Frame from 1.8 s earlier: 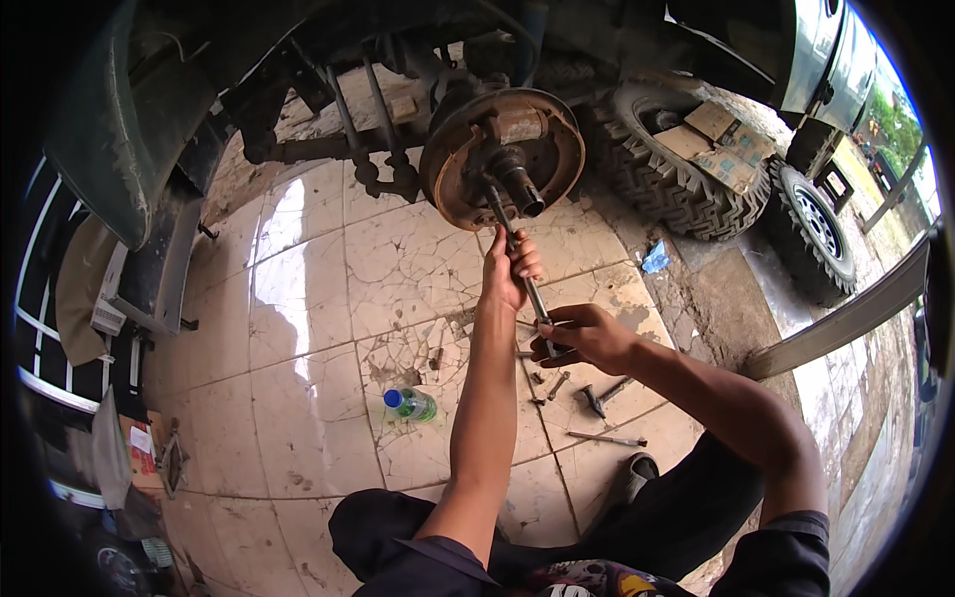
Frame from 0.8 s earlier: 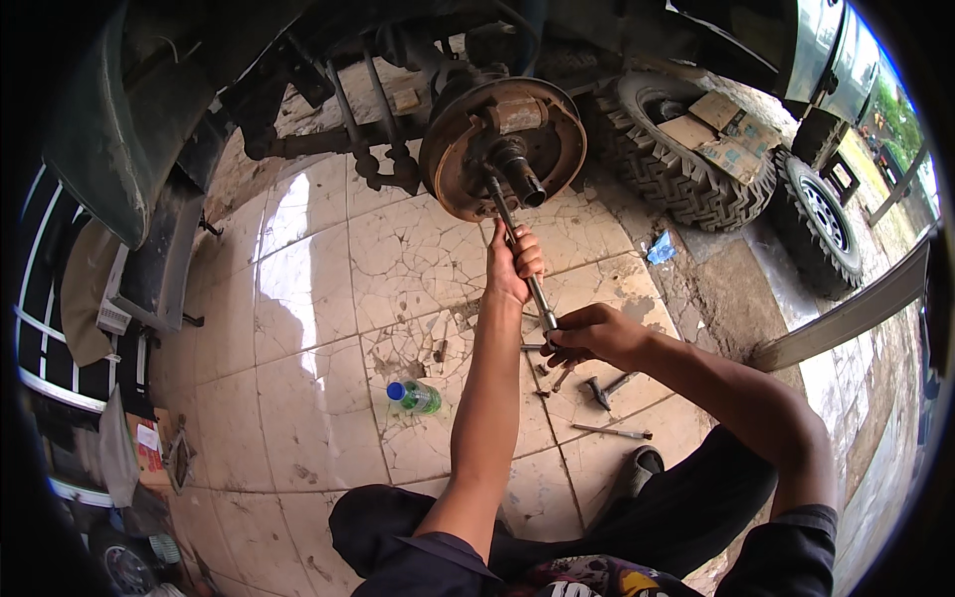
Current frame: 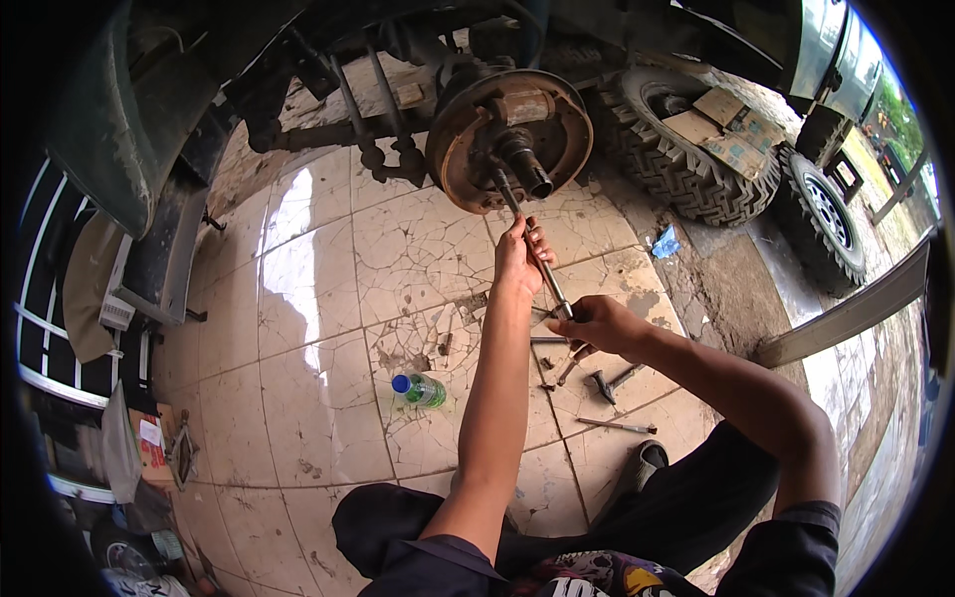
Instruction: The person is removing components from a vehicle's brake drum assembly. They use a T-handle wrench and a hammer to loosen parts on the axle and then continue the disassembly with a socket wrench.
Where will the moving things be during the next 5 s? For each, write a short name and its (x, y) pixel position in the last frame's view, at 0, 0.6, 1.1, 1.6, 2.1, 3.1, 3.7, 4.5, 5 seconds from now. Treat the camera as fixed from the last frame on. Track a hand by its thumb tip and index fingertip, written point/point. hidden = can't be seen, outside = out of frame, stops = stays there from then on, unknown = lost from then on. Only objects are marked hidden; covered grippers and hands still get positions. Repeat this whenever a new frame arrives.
left hand: (517, 210)/(533, 222) (514, 215)/(544, 216) (526, 227)/(532, 232) (532, 233)/(538, 236) (534, 232)/(538, 234) (535, 227)/(538, 228) (529, 224)/(538, 227) (534, 224)/(538, 229) (524, 221)/(536, 229)
right hand: (556, 324)/(568, 327) (554, 318)/(565, 337) (550, 318)/(549, 335) (555, 323)/(556, 334) (557, 329)/(555, 334) (556, 320)/(558, 329) (553, 332)/(557, 339) (550, 330)/(567, 335) (550, 334)/(557, 333)

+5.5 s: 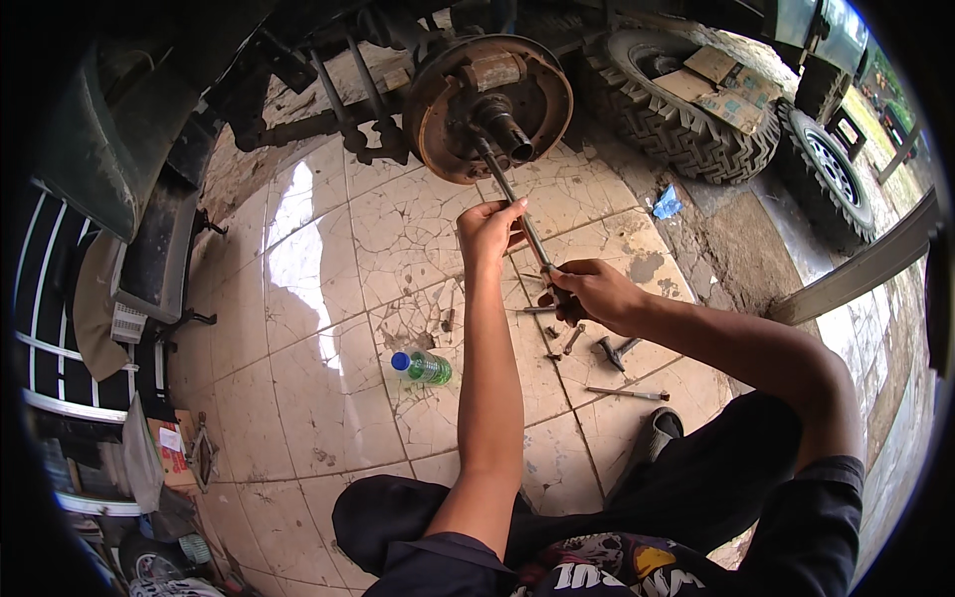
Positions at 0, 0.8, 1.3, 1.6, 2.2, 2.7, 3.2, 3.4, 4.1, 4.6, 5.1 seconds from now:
left hand: (524, 201)/(520, 208) (520, 194)/(529, 200) (524, 194)/(527, 200) (512, 194)/(524, 193) (508, 190)/(520, 191) (506, 189)/(518, 187) (507, 186)/(520, 192) (527, 194)/(526, 209) (513, 191)/(523, 191) stops

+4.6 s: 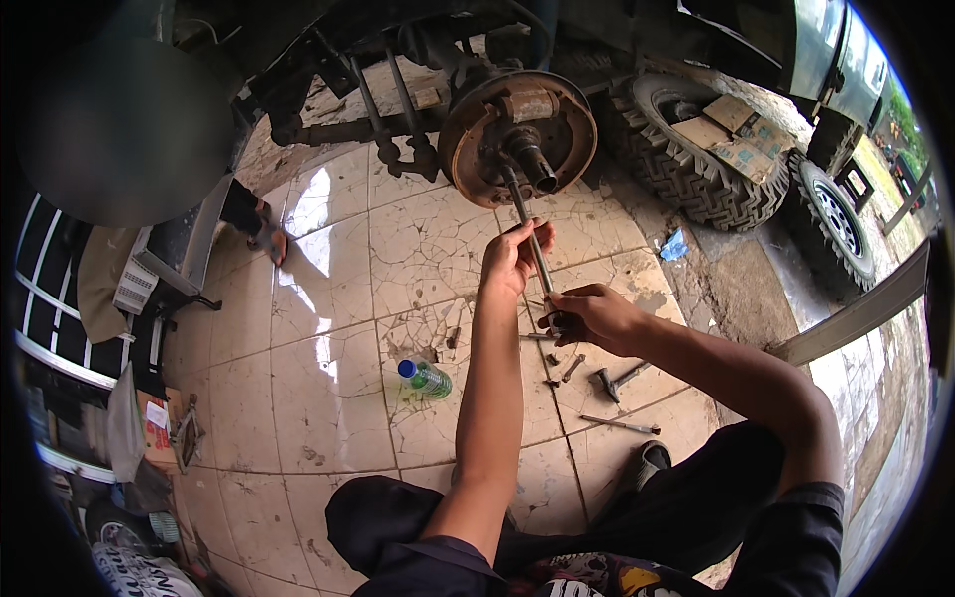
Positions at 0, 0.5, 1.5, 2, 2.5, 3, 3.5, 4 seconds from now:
long steel socket wrench: (534, 249) (538, 249) (547, 251) (544, 250) (550, 251) stops
left hand: (530, 220)/(540, 221) (529, 216)/(542, 218) (510, 175)/(508, 171) (513, 177)/(502, 172) (520, 176)/(506, 170) (516, 176)/(513, 176) (516, 177)/(509, 172) (510, 177)/(522, 180)
right hand: (549, 297)/(549, 314) (556, 295)/(556, 312) (559, 282)/(560, 298) (555, 282)/(553, 298) (556, 266)/(553, 288) (553, 260)/(552, 283) (551, 262)/(551, 281) (548, 267)/(562, 281)

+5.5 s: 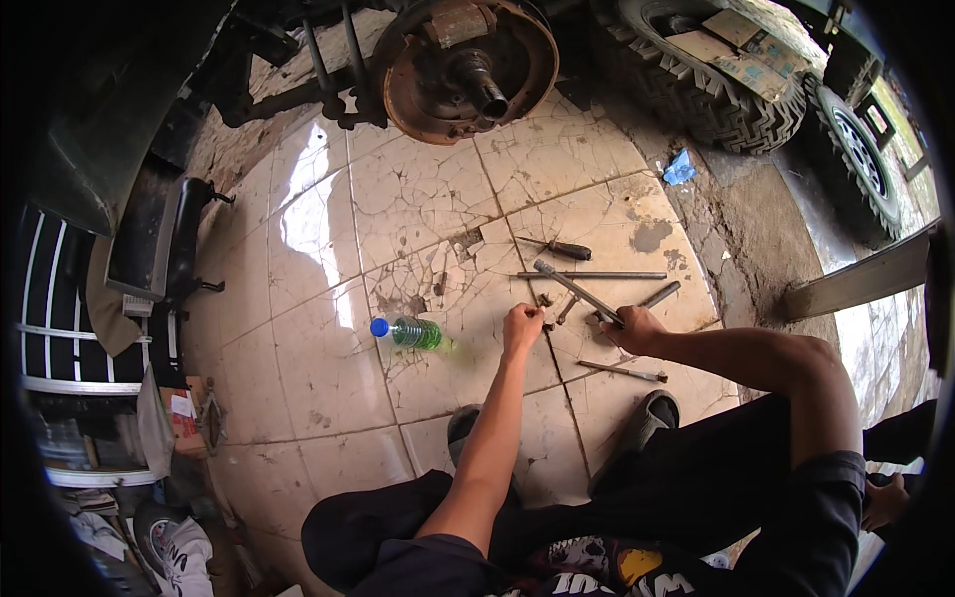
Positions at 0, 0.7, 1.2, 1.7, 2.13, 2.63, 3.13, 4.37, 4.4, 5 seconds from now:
long steel socket wrench: (579, 293) (576, 298) (586, 292) (595, 290) (586, 291) (583, 294) (548, 298) (540, 331) (543, 330) (517, 338)
left hand: (540, 305)/(534, 312) (549, 324)/(548, 298) (572, 320)/(566, 307) (568, 305)/(564, 303) (542, 314)/(538, 314) (529, 301)/(527, 302) (512, 271)/(525, 271) (529, 289)/(543, 291) (529, 289)/(544, 291) (502, 294)/(525, 298)
right hand: (604, 328)/(622, 331) (600, 332)/(617, 335) (608, 328)/(625, 331) (614, 327)/(631, 329) (607, 326)/(623, 327) (606, 326)/(621, 327) (570, 336)/(585, 341) (614, 362)/(617, 351) (614, 369)/(619, 358) (610, 289)/(604, 274)

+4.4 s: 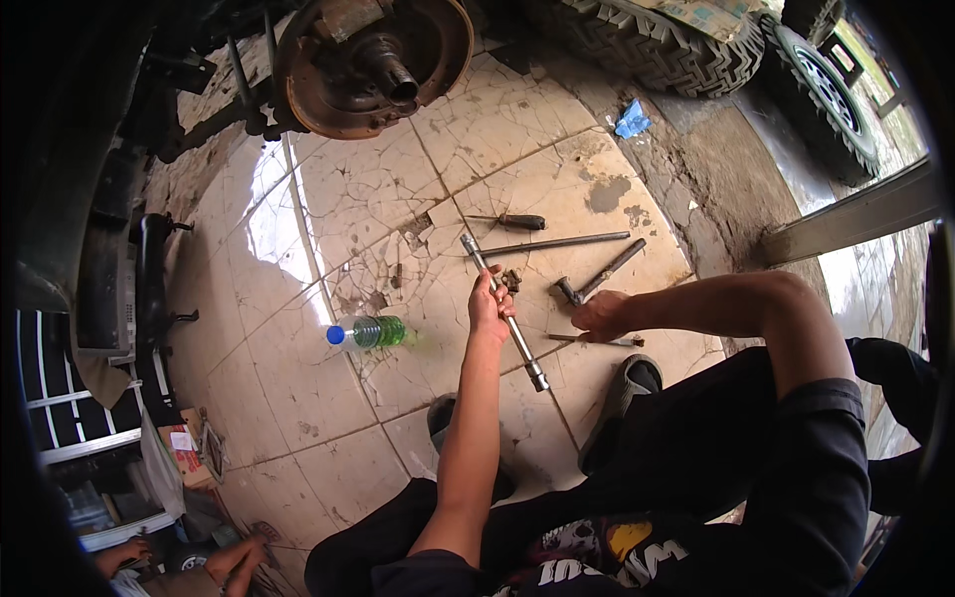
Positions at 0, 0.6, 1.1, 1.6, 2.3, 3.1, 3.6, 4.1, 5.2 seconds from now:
long steel socket wrench: (503, 309) (477, 321) (495, 295) (419, 189) (391, 165) (377, 175) (381, 178) (384, 174) (390, 170)
hammer: (597, 278) (597, 278) (597, 278) (597, 278) (597, 278) (597, 278) (564, 290) (491, 314) (295, 378)
left hand: (483, 269)/(499, 269) (454, 279)/(479, 279) (470, 252)/(481, 247) (393, 134)/(395, 136) (380, 105)/(376, 112) (352, 127)/(386, 135) (358, 125)/(389, 133) stops
right hand: (585, 339)/(589, 325) (570, 256)/(562, 240) (570, 250)/(565, 240) (557, 268)/(556, 245) (438, 220)/(424, 261) (557, 254)/(556, 237) (606, 299)/(595, 280) (566, 300)/(565, 283) (505, 321)/(503, 289)

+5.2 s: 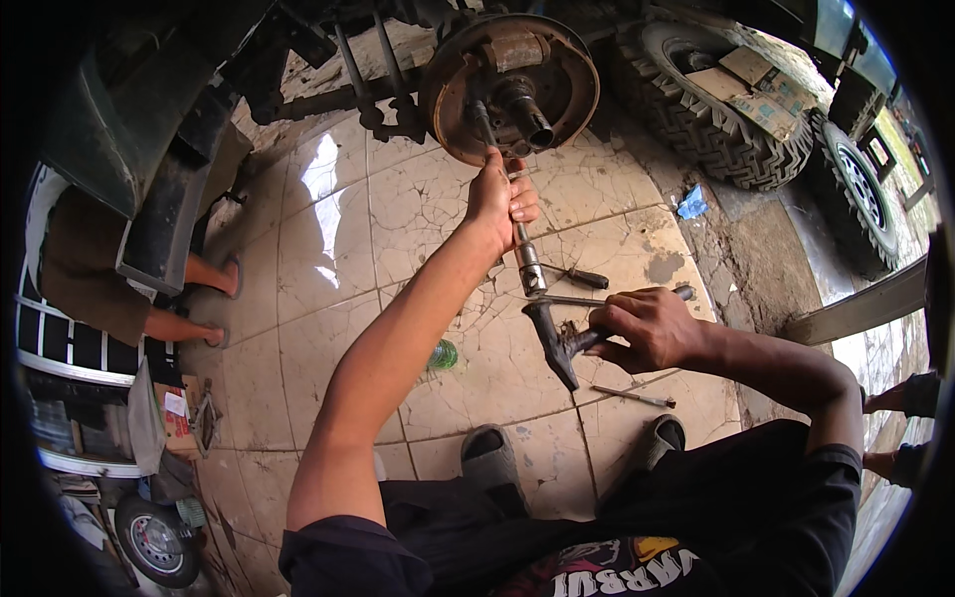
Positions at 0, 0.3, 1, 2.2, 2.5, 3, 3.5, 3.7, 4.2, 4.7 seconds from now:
hammer: (594, 334) (596, 330) (646, 346) (623, 354) stops
long steel bar: (594, 303) (594, 303) (594, 303) (621, 303) (593, 305) (561, 301) (553, 302) (553, 300) (552, 297) (529, 290)
right hand: (597, 356)/(603, 327) (597, 347)/(605, 319) (644, 354)/(651, 342) (628, 319)/(646, 311) (592, 342)/(616, 359) (543, 316)/(563, 334) (534, 313)/(566, 332) (542, 303)/(563, 321) (547, 313)/(569, 323) (531, 304)/(554, 310)

